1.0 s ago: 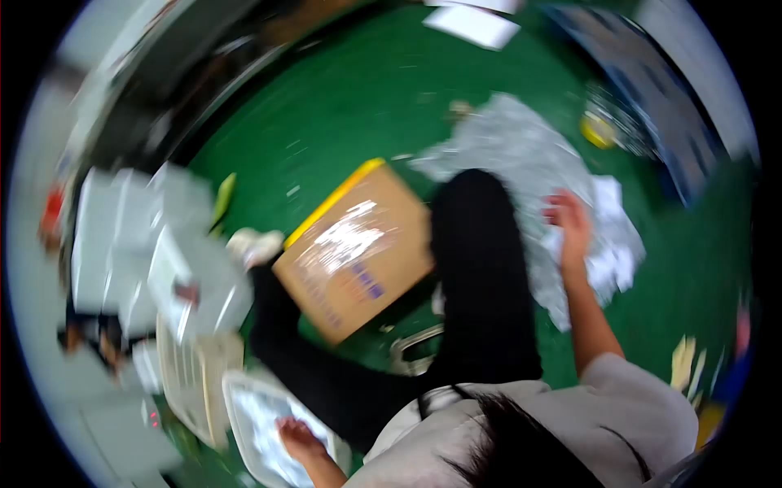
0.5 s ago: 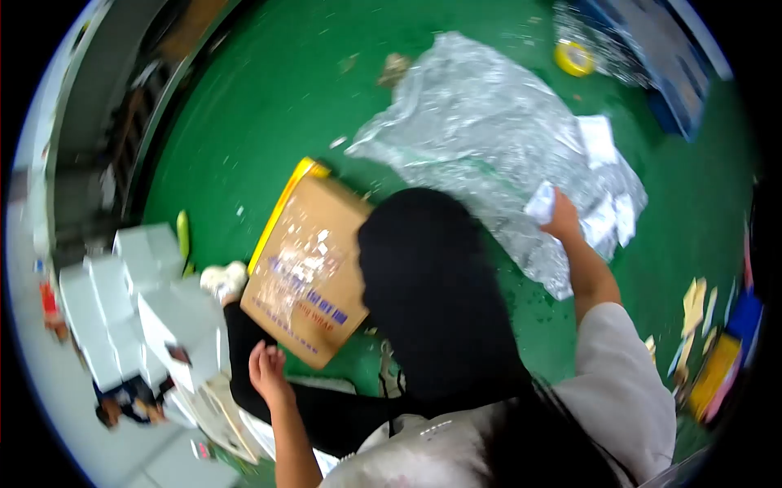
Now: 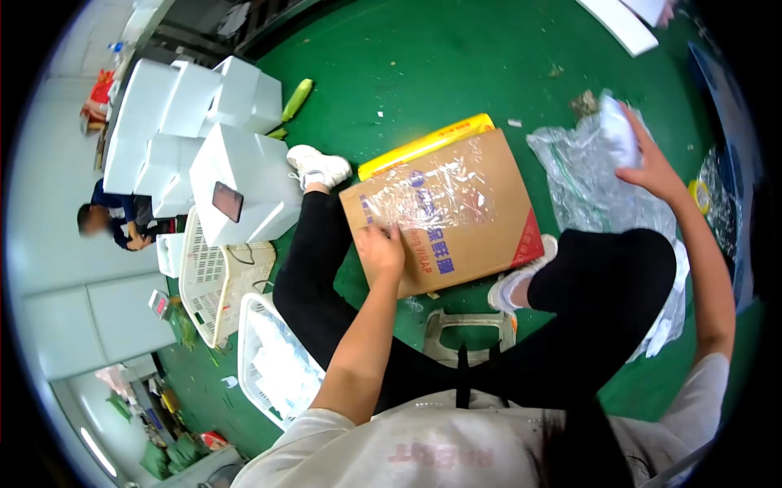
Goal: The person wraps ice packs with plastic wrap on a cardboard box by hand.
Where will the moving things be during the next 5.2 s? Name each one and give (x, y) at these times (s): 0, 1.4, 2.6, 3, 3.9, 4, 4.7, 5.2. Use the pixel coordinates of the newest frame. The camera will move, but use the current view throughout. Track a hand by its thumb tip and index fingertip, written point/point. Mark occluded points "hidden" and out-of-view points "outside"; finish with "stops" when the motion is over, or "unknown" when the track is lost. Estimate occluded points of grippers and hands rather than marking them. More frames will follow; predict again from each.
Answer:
white ice pack: (617, 132) (433, 207) (409, 215) (437, 239) (457, 376) (440, 370) hidden hidden
clear plastic wrap sheet: (428, 198) (432, 193) (414, 189) (406, 188) (434, 196) stops
left hand: (395, 228)/(379, 231) (426, 254)/(433, 225) (429, 173)/(430, 157) (437, 190)/(444, 164) (443, 398)/(443, 349) (422, 379)/(435, 345) (290, 383)/(284, 375) (236, 284)/(230, 281)
right hand: (621, 173)/(621, 106) (447, 239)/(430, 215) (423, 230)/(411, 211) (410, 241)/(416, 225) (458, 400)/(457, 378) (426, 378)/(428, 354) (592, 374)/(603, 335) (651, 330)/(649, 341)

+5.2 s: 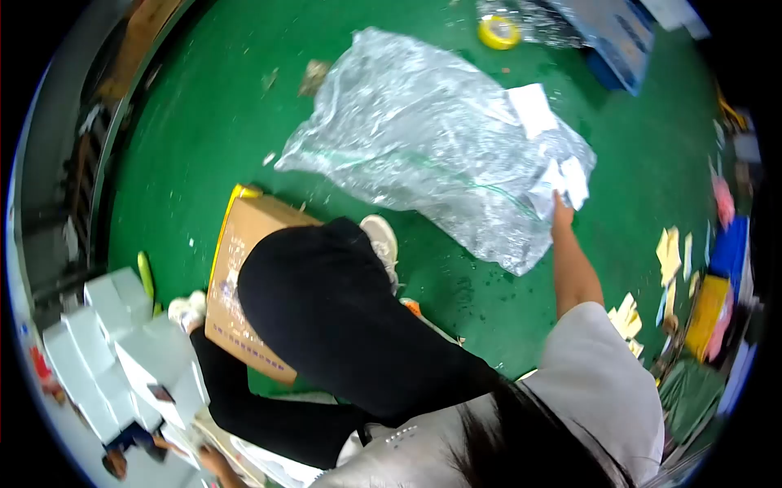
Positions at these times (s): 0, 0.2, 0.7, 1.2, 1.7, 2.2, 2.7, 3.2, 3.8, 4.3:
white ice pack: (553, 185) (544, 163) (490, 65) (232, 288) (237, 284) (256, 293) (262, 310) (258, 300) (284, 308) (299, 336)
clear plastic wrap sheet: (235, 287) (235, 287) (245, 289) (239, 297) (255, 291) (238, 282) (236, 292) (237, 278) (241, 284) (219, 293)
left hand: (205, 442)/(203, 442) (185, 393)/(179, 382) (240, 334)/(238, 341) (238, 345)/(245, 347) (251, 352)/(258, 352) (248, 324)/(236, 304) (239, 342)/(231, 330) (231, 302)/(235, 299) (230, 286)/(221, 266) (197, 325)/(182, 309)
right hand: (556, 189)/(566, 195) (543, 175)/(542, 181) (523, 100)/(510, 93) (243, 312)/(208, 302) (277, 274)/(295, 263) (256, 304)/(241, 280) (257, 327)/(258, 311) (243, 319)/(217, 318) (266, 340)/(281, 321) (271, 351)/(280, 336)

